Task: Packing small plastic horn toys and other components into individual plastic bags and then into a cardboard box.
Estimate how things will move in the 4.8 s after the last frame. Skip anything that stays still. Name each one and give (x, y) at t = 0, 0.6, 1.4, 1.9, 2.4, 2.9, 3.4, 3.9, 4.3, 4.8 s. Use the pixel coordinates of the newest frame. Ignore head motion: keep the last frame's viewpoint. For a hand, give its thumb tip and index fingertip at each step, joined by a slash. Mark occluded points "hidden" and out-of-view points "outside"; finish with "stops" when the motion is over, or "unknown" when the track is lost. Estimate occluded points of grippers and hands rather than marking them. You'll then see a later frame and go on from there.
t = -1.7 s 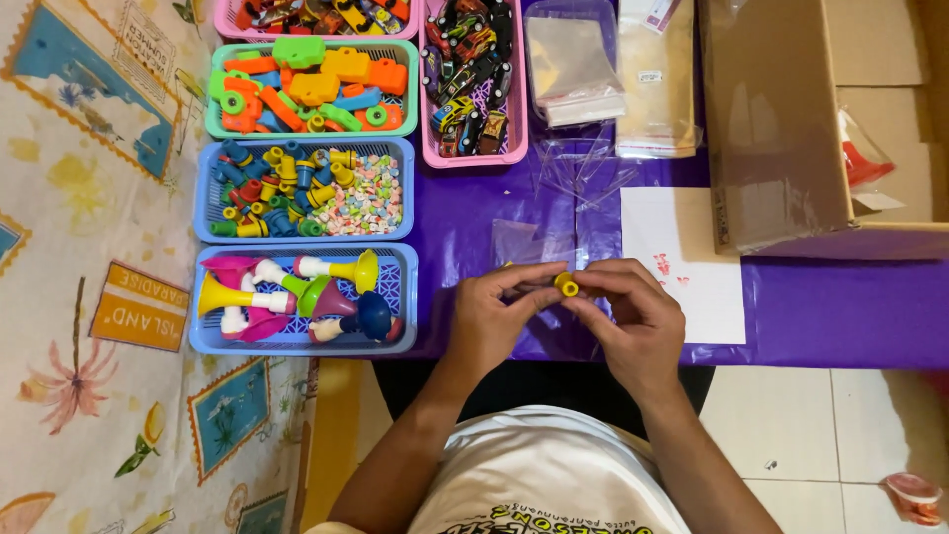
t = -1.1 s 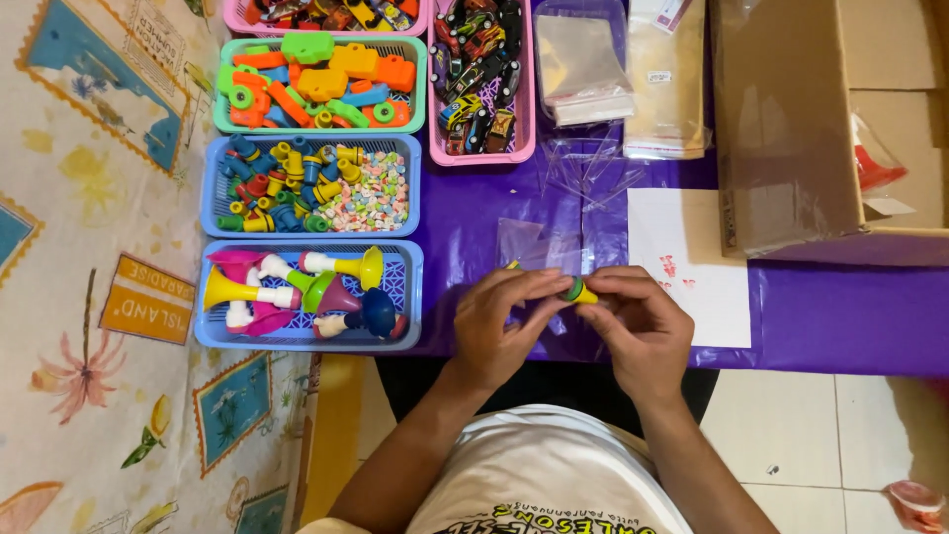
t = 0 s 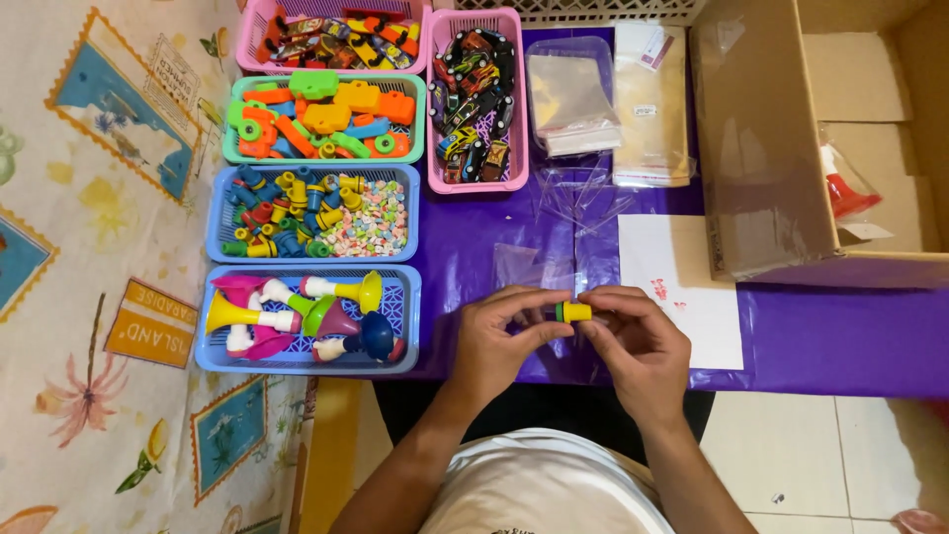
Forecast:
yellow toy stamp with green cap: (572, 311) (573, 319) (569, 311) (563, 317) (569, 309) (564, 310) (564, 302) (567, 309) (585, 295) (601, 285)
left hand: (573, 326)/(567, 290) (579, 327)/(563, 274) (552, 303)/(557, 300) (554, 312)/(548, 308) (537, 298)/(553, 283) (542, 292)/(550, 284) (555, 308)/(553, 287) (561, 311)/(561, 283) (508, 288)/(509, 310) (570, 303)/(536, 288)
right hand: (585, 322)/(593, 296) (582, 311)/(566, 301) (583, 306)/(564, 301) (579, 309)/(563, 297) (589, 306)/(577, 291) (583, 307)/(574, 291) (572, 315)/(581, 298) (565, 326)/(580, 300) (592, 308)/(597, 286) (600, 289)/(609, 268)

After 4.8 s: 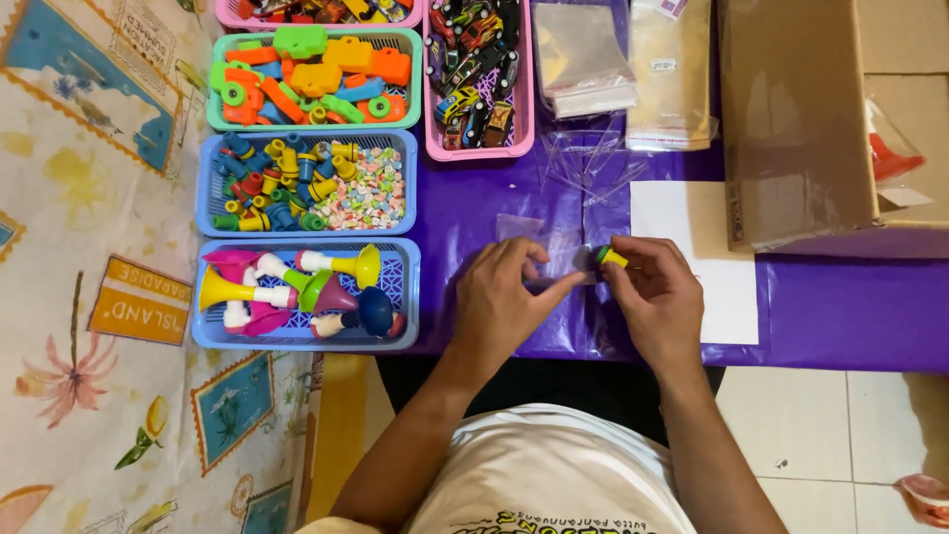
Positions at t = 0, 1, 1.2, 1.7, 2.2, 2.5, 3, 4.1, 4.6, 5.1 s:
yellow toy stamp with green cap: (609, 258) (570, 257) (567, 258) (571, 266) (574, 279) (566, 290) (535, 274) (545, 312) (539, 311) (540, 329)
green toy stamp: hidden hidden hidden hidden (569, 304) (559, 308) (546, 302) (577, 317) (569, 317) (571, 325)
small clear plastic bag: (540, 249) (557, 275) (553, 278) (579, 295) (583, 302) (584, 314) (572, 287) (567, 296) (557, 294) (557, 305)
left hand: (576, 278)/(539, 262) (566, 270)/(559, 264) (569, 277)/(562, 270) (572, 284)/(574, 273) (567, 298)/(566, 258) (576, 328)/(577, 263) (543, 277)/(545, 253) (548, 280)/(542, 269) (532, 267)/(531, 260) (529, 269)/(531, 264)
right hand: (608, 262)/(618, 240) (575, 268)/(576, 258) (572, 267)/(581, 254) (576, 272)/(580, 265) (583, 283)/(588, 270) (582, 282)/(583, 275) (606, 295)/(607, 253) (599, 287)/(605, 287) (604, 285)/(607, 289) (598, 281)/(599, 275)

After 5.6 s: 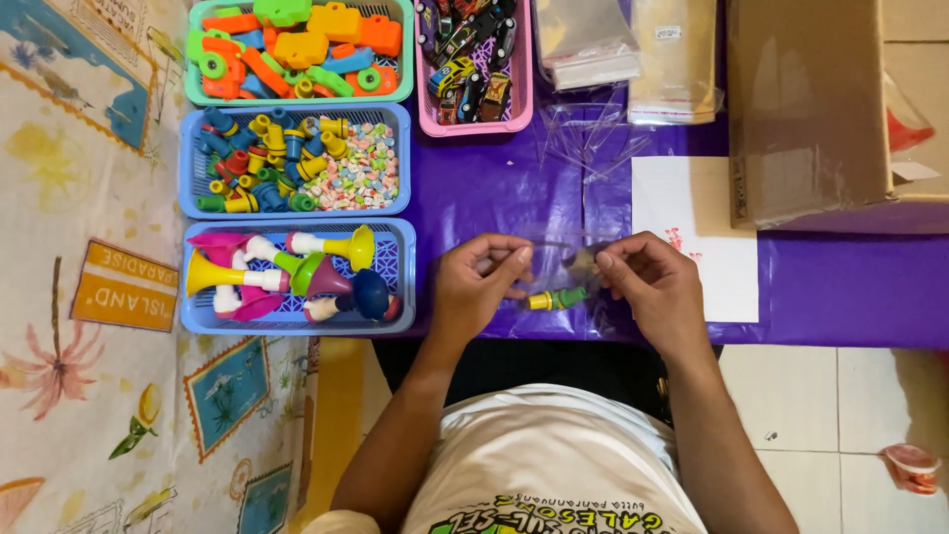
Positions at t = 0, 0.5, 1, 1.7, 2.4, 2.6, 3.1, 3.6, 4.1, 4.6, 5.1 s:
yellow toy stamp with green cap: (544, 301) (541, 302) (539, 303) (534, 300) (529, 310) (531, 311) (529, 316) (520, 313) (511, 296) stops
green toy stamp: (572, 297) (571, 299) (570, 299) (563, 296) hidden hidden hidden (549, 309) (540, 294) stops
small clear plastic bag: (558, 280) (559, 284) (556, 279) (551, 279) (533, 290) (532, 292) (529, 296) (535, 292) (532, 274) (537, 272) (539, 273)
thin clear adhesive backing strip: hidden hidden hidden hidden hidden hidden hidden (531, 240) (591, 229) (610, 188) (603, 131)
left hand: (529, 254)/(529, 246) (528, 254)/(526, 246) (524, 256)/(523, 250) (517, 246)/(516, 237) (519, 247)/(518, 234) (520, 251)/(520, 238) (518, 259)/(522, 246) (516, 257)/(517, 244) (495, 239)/(496, 226) stops
right hand: (602, 256)/(605, 258) (599, 260)/(603, 260) (598, 257)/(600, 257) (594, 256)/(596, 253) (532, 269)/(524, 259) (522, 252)/(514, 246) (519, 250)/(517, 250) (545, 238)/(541, 234) (661, 217)/(653, 220) (656, 176)/(658, 178) (646, 151)/(625, 127)

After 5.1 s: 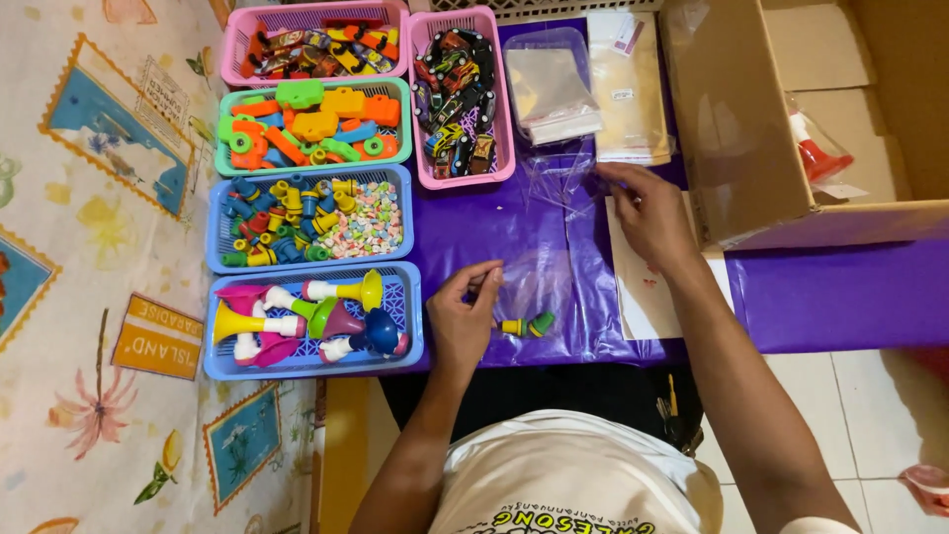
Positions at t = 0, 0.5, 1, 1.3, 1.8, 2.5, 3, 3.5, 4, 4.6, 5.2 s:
thin clear adhesive backing strip: (578, 175) (560, 181) (565, 182) (564, 193) (576, 187) hidden hidden hidden hidden hidden hidden
right hand: (617, 189)/(597, 170) (589, 192)/(569, 174) (598, 191)/(576, 172) (587, 190)/(577, 187) (601, 185)/(589, 180) (629, 194)/(634, 192) (634, 185)/(660, 136) (616, 211)/(619, 155) (568, 272)/(567, 251) (570, 281)/(567, 266) (580, 279)/(575, 263)

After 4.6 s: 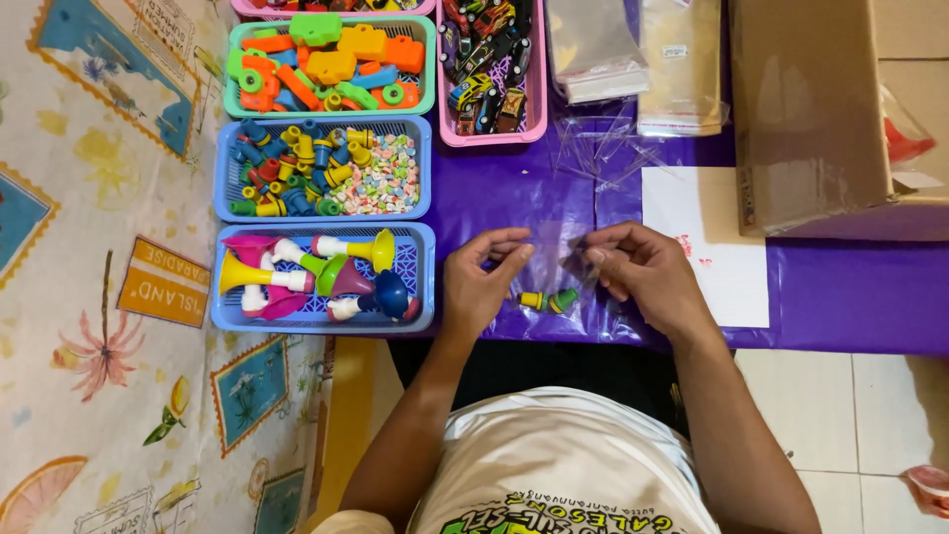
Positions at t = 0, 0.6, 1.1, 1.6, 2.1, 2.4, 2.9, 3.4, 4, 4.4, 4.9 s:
right hand: (592, 258)/(590, 241) (603, 256)/(599, 239) (601, 254)/(596, 243) (598, 254)/(586, 246) (594, 257)/(580, 247) (599, 255)/(583, 245) (600, 253)/(584, 243) (599, 252)/(581, 244) (619, 255)/(599, 210) (549, 271)/(562, 222) (561, 267)/(571, 228)

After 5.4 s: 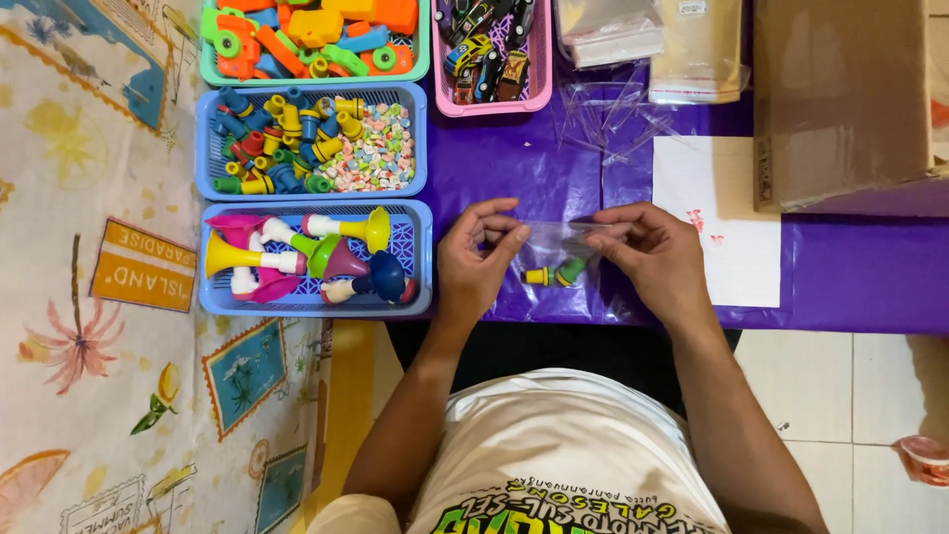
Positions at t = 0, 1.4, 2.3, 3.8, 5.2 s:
left hand: (522, 229)/(514, 204) (549, 252)/(535, 196) (541, 245)/(538, 193) (559, 248)/(552, 200) (564, 249)/(563, 234)
right hand: (585, 242)/(595, 214) (556, 264)/(565, 218) (588, 251)/(584, 226) (594, 251)/(597, 229) (592, 245)/(594, 237)

